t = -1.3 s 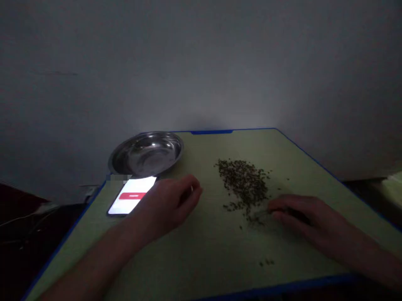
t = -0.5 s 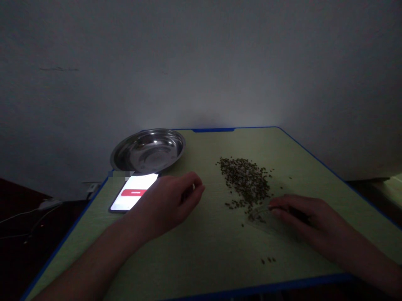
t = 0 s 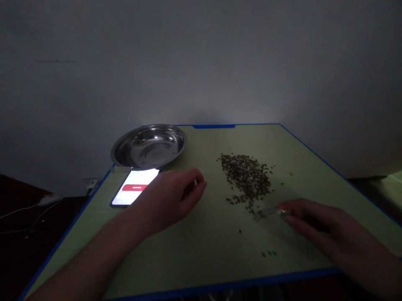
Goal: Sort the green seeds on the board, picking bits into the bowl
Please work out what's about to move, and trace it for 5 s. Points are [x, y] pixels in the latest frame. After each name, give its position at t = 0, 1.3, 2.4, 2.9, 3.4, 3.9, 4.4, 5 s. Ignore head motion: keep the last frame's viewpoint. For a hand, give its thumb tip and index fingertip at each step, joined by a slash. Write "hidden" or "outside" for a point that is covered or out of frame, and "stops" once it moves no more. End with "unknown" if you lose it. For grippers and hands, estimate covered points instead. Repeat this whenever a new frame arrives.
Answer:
clear plastic protractor: [284, 228] [238, 260] [249, 181] [250, 185] [287, 202] [297, 236] [266, 231] [297, 234]
right hand: [282, 215]/[275, 213] [235, 243]/[223, 247] [256, 176]/[255, 179] [255, 175]/[255, 178] [289, 197]/[287, 204] [295, 217]/[294, 223] [265, 212]/[264, 218] [303, 227]/[292, 213]

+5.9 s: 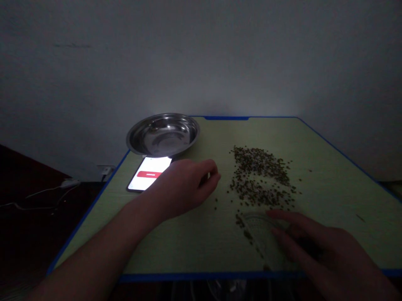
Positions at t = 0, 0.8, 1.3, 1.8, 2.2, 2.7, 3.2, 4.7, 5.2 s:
clear plastic protractor: [268, 237] [266, 234] [252, 221] [250, 239] [247, 254] [247, 260] [207, 241] [270, 141] [258, 146]
pile of green seeds: [260, 174] [260, 174] [260, 174] [260, 174] [260, 174] [260, 174] [260, 174] [260, 174] [266, 162]
left hand: [218, 178]/[212, 182] [218, 178]/[212, 183] [217, 179]/[210, 184] [217, 178]/[210, 183] [217, 178]/[210, 183] [217, 178]/[211, 183] [211, 172]/[206, 177] [208, 173]/[203, 180] [207, 174]/[203, 180]
right hand: [275, 231]/[260, 217] [271, 222]/[256, 212] [253, 207]/[241, 202] [248, 227]/[236, 226] [245, 243]/[231, 242] [249, 248]/[235, 250] [220, 237]/[210, 237] [269, 134]/[272, 135] [257, 142]/[259, 146]

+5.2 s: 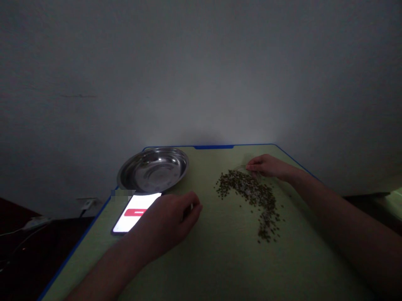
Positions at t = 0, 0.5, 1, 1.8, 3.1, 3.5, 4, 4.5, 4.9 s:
clear plastic protractor: [246, 172] [239, 186] [237, 203] [241, 227] [284, 250] [275, 266] [263, 278] [249, 292] outside
pile of green seeds: [252, 191] [249, 198] [242, 207] [242, 202] [248, 199] stops
right hand: [244, 169]/[247, 173] [237, 179]/[244, 186] [238, 193]/[239, 198] [239, 215]/[243, 221] [281, 240]/[277, 245] [269, 248]/[268, 255] [256, 257]/[259, 269] [242, 270]/[243, 283] [247, 284]/[241, 287]

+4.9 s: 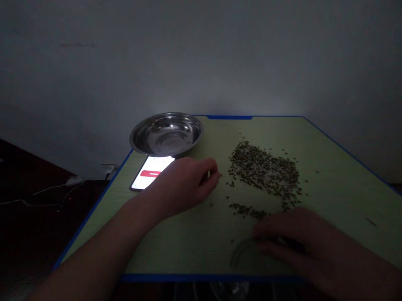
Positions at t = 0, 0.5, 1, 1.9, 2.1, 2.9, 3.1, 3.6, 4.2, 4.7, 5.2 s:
clear plastic protractor: [260, 258] [247, 244] [248, 258] [297, 219] [294, 207] [288, 232] [294, 240] [285, 248] [278, 246] [270, 257] [270, 258]
right hand: [260, 243]/[251, 245] [244, 229]/[241, 237] [244, 240]/[244, 253] [298, 207]/[291, 211] [295, 197]/[290, 201] [285, 218]/[286, 230] [292, 226]/[289, 235] [283, 234]/[280, 242] [269, 228]/[270, 239] [266, 240]/[260, 247] [269, 244]/[263, 254]

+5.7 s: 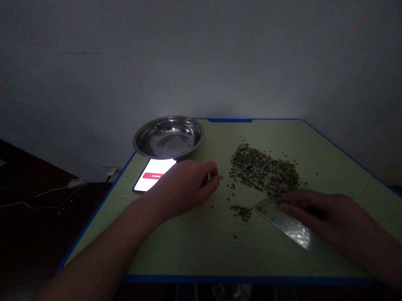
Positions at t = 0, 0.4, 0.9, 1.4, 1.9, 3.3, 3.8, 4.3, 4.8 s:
clear plastic protractor: [284, 220] [263, 219] [277, 235] [294, 239] [284, 233] [265, 261] [273, 245] [276, 253] [269, 252]
right hand: [281, 206]/[276, 205] [260, 206]/[257, 210] [276, 223]/[272, 228] [293, 228]/[283, 230] [284, 219]/[279, 226] [268, 251]/[258, 248] [269, 225]/[263, 230] [278, 242]/[268, 245] [270, 241]/[261, 241]

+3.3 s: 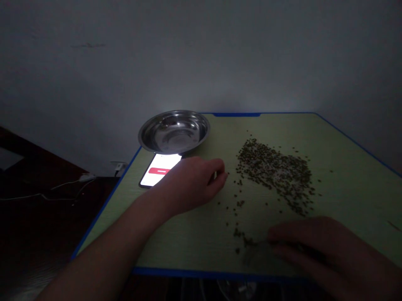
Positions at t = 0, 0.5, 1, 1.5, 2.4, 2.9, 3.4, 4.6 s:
clear plastic protractor: [274, 259] [282, 243] [285, 251] [278, 250] [275, 245] [273, 250] [270, 245] [254, 264]
right hand: [278, 249]/[266, 245] [278, 222]/[271, 227] [289, 240]/[277, 243] [279, 239]/[269, 238] [274, 231]/[265, 230] [274, 236]/[266, 241] [267, 230]/[261, 232] [250, 246]/[248, 255]

